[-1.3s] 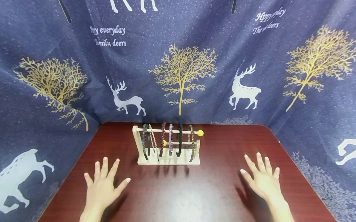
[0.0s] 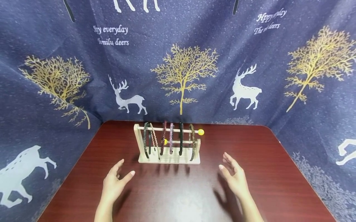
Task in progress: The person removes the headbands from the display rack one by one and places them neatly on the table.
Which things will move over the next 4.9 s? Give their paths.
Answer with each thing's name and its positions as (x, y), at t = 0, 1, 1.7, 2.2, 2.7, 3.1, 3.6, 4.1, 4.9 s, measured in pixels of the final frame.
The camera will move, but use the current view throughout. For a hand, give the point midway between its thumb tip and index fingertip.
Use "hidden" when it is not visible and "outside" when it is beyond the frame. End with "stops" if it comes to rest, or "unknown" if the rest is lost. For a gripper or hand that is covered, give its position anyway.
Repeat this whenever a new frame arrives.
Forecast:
gold beaded headband: (193, 140) (193, 140) (193, 140) (193, 142) (196, 133) (207, 129) (217, 131) (222, 132) (214, 132)
left hand: (127, 166) (139, 156) (143, 153) (144, 155) stops
right hand: (222, 160) (204, 153) (195, 151) (194, 152) (197, 146) (206, 146) (215, 145) (218, 144) (212, 142)

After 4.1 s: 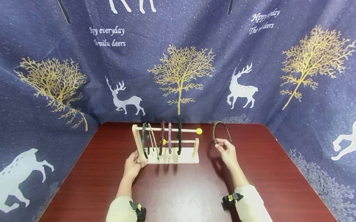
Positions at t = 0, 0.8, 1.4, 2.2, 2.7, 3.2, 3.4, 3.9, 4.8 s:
gold beaded headband: (220, 131) (212, 131) (209, 136) (205, 137) stops
right hand: (216, 143) (210, 141) (207, 145) (204, 146) (204, 145) (206, 150) (205, 150) (194, 150) (179, 151)

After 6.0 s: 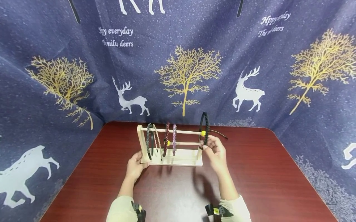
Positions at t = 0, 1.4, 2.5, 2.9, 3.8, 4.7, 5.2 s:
black headband: (205, 128) (246, 133) (247, 140) (243, 143) stops
right hand: (204, 142) (243, 144) (240, 148) (237, 149) (235, 144) (211, 151) (195, 152)

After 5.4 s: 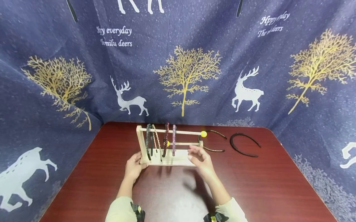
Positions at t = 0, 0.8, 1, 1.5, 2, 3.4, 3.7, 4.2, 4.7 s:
lilac beaded headband: (174, 140) (174, 139) (175, 139) (178, 133) (195, 131) (221, 140) (224, 146) (226, 152) (222, 160)
right hand: (189, 153) (172, 153) (173, 152) (177, 148) (192, 145) (217, 152) (220, 158) (221, 165) (218, 174)

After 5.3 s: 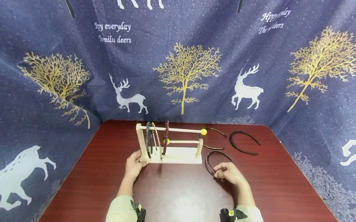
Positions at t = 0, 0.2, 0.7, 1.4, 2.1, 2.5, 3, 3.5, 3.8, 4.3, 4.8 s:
dark red beaded headband: (166, 138) (166, 138) (166, 138) (166, 138) (166, 138) (166, 138) (166, 138) (166, 138) (168, 137) (169, 131) (178, 132)
right hand: (215, 175) (215, 173) (213, 172) (203, 156) (186, 152) (179, 150) (168, 149) (166, 149) (164, 151) (166, 146) (175, 147)

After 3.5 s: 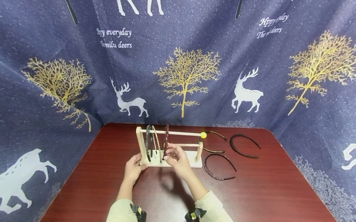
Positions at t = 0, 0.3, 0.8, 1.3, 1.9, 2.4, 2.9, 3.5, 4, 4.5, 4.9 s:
dark red beaded headband: (166, 141) (168, 140) (169, 134) (178, 135) (201, 130) (215, 130) (230, 134) (244, 146) (254, 152) (261, 158) (258, 166)
right hand: (165, 152) (164, 154) (166, 149) (174, 150) (196, 145) (210, 146) (222, 149) (236, 157) (247, 164) (254, 172) (254, 181)

